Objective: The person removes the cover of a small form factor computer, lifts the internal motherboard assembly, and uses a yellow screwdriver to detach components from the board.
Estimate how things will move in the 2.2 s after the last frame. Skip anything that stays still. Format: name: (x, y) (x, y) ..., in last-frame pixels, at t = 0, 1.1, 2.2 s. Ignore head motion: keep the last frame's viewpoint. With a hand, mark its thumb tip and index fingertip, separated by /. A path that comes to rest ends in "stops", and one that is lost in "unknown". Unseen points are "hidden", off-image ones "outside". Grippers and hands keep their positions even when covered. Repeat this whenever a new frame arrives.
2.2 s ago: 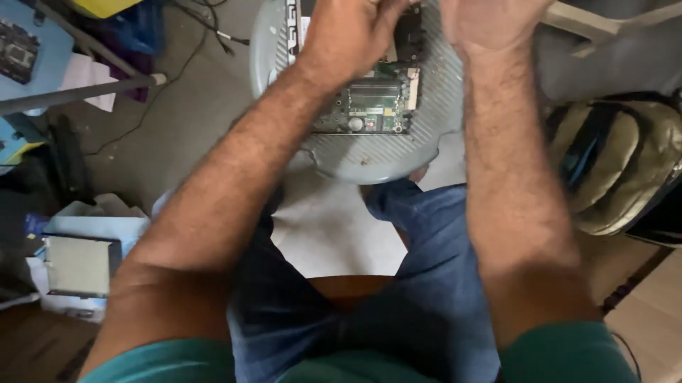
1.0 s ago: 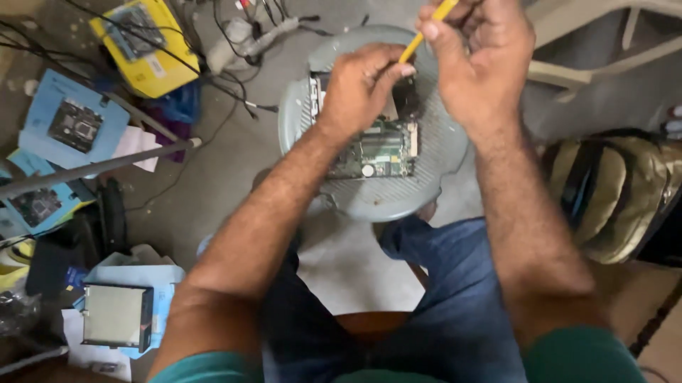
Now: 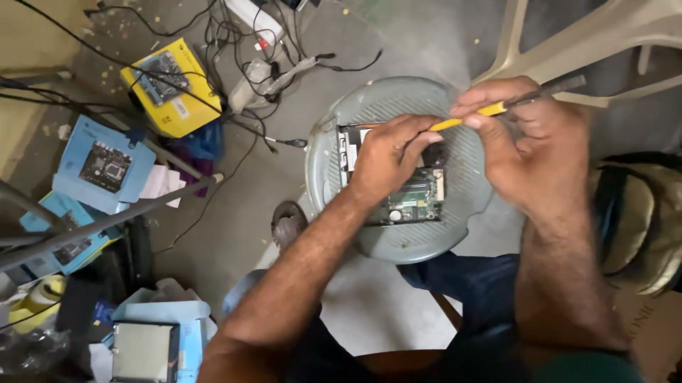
left hand: (441, 139)/(437, 122) (440, 136)/(444, 118) (459, 147)/(449, 126)
right hand: (473, 110)/(470, 105) (477, 129)/(489, 116) (511, 115)/(507, 115)

